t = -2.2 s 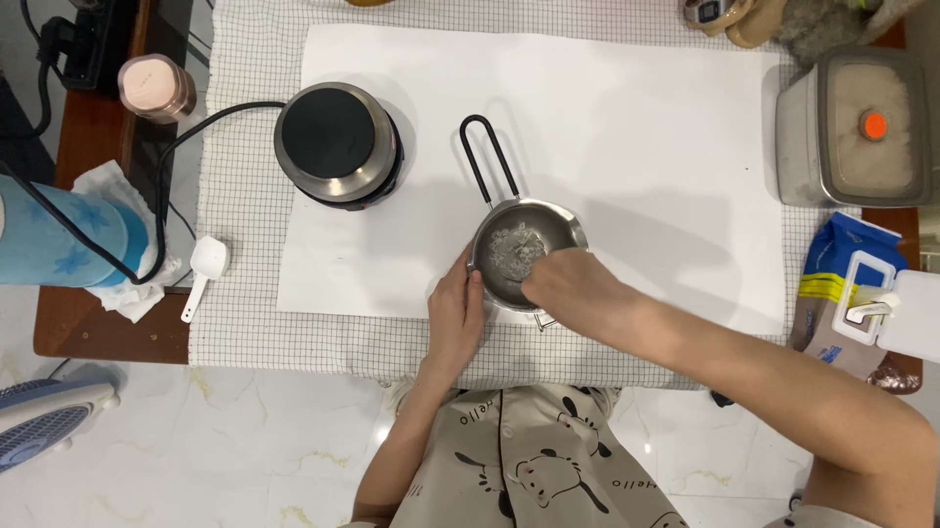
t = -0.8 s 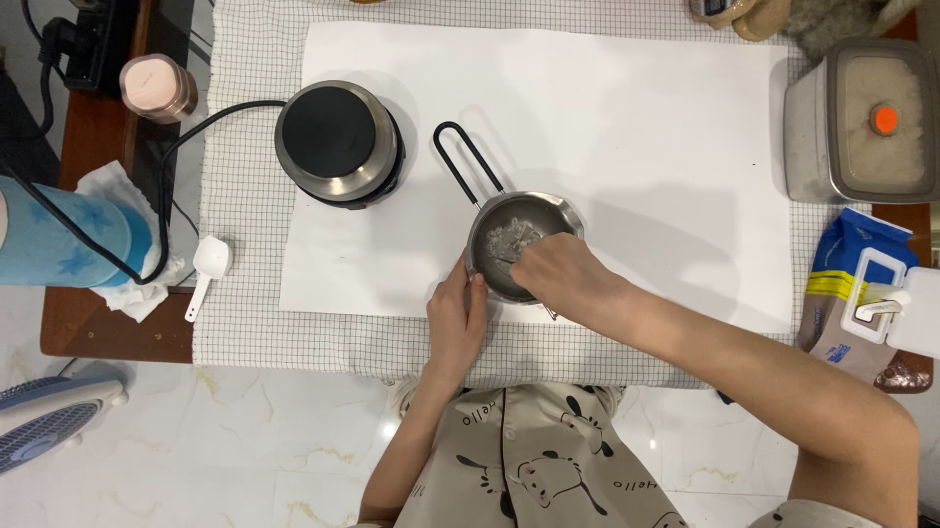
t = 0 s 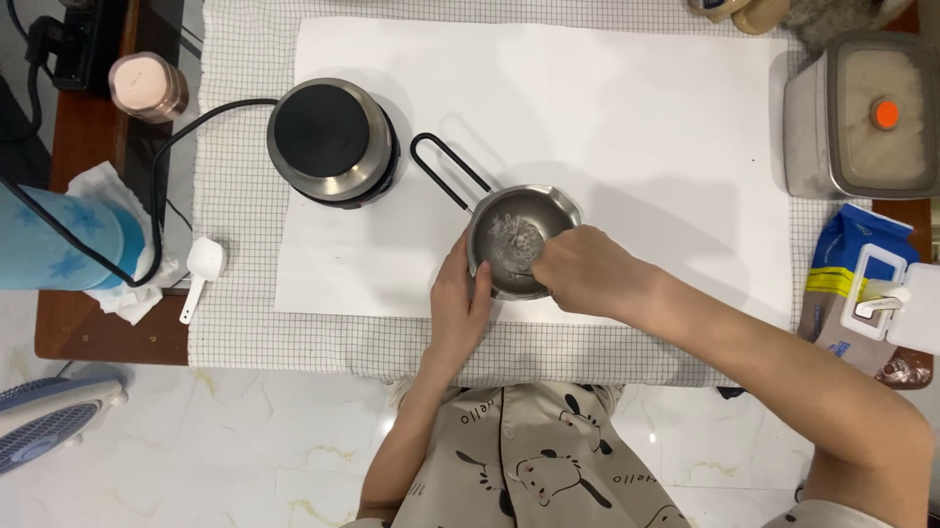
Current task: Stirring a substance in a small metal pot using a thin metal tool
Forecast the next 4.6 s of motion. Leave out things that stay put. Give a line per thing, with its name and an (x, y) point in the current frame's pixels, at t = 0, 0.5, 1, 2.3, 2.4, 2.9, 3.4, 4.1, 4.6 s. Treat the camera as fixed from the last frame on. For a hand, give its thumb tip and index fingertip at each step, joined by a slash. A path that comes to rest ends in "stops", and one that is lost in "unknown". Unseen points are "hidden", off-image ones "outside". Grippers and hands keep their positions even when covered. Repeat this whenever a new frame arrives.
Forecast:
thin metal stirring tool: (527, 274) (512, 262) (521, 225) (576, 228) (582, 228) (578, 231) (576, 228) (571, 228) (568, 232)
left hand: (486, 260)/(472, 222) (483, 262)/(474, 225) (488, 260)/(473, 224) (530, 293)/(471, 223) stops
right hand: (560, 275)/(565, 282) (548, 270)/(555, 280) (554, 236)/(562, 249) (548, 234)/(534, 224) (559, 234)/(552, 229) (553, 241)/(546, 238) (552, 243)/(545, 240) (545, 242)/(538, 243) (538, 249)/(541, 261)

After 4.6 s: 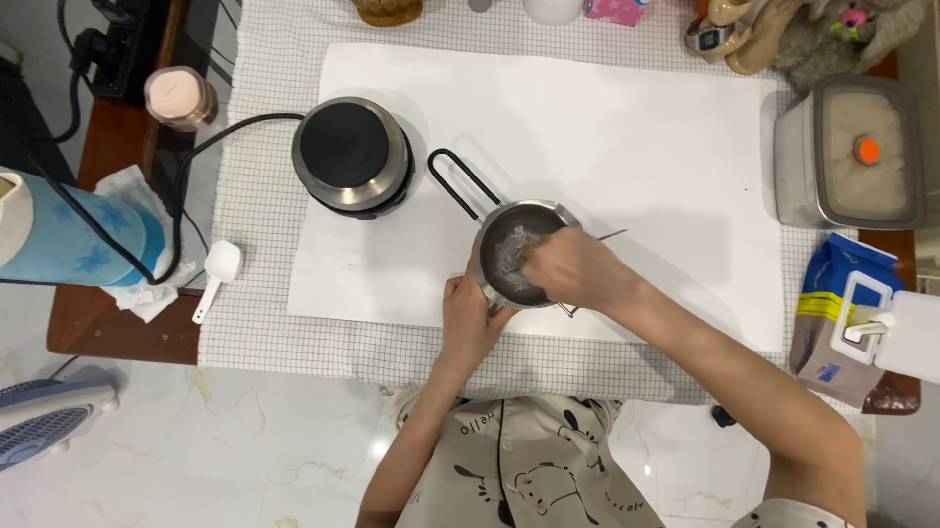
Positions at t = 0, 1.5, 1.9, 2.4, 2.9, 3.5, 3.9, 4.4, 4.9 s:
small steel pot with black loop handle: (527, 254) (531, 254) (531, 254) (533, 258) (543, 268) (532, 257) stops
thin metal stirring tool: (570, 249) hidden (600, 243) (572, 260) (601, 251) (590, 249) (583, 249) (589, 241) (589, 236)
left hand: (529, 302)/(482, 237) (504, 253)/(521, 237) (496, 282)/(457, 238) (542, 319)/(490, 238) (545, 326)/(502, 242) (536, 311)/(489, 233) stops
right hand: (541, 265)/(543, 276) (628, 246)/(632, 244) (599, 243)/(611, 240) (597, 269)/(595, 266) (590, 247)/(576, 255) (582, 266)/(566, 262) (565, 266)/(562, 266) (566, 257)/(566, 256) (568, 248)/(567, 251)

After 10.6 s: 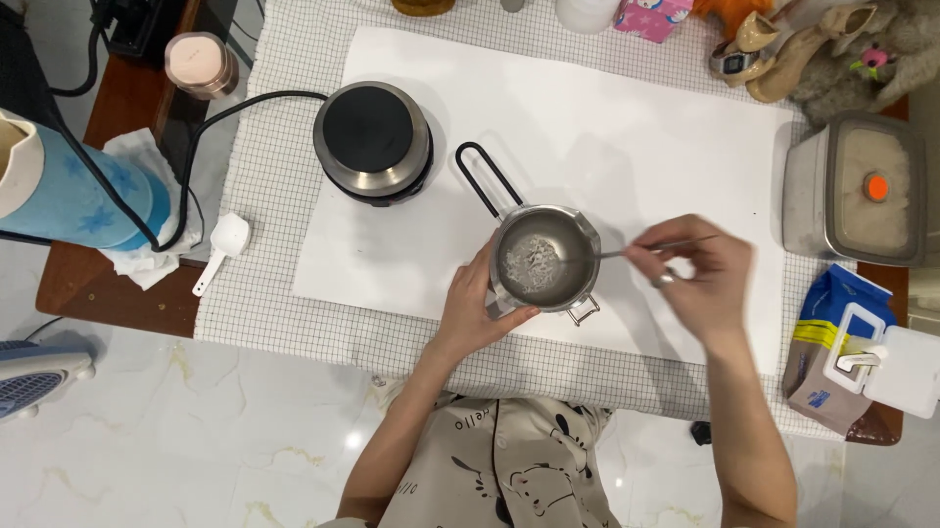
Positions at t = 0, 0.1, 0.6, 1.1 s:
thin metal stirring tool: (640, 249) (611, 246) (589, 251) (600, 251)
right hand: (623, 251)/(640, 239) (593, 251)/(605, 239) (610, 252)/(599, 252) (585, 248)/(578, 245)

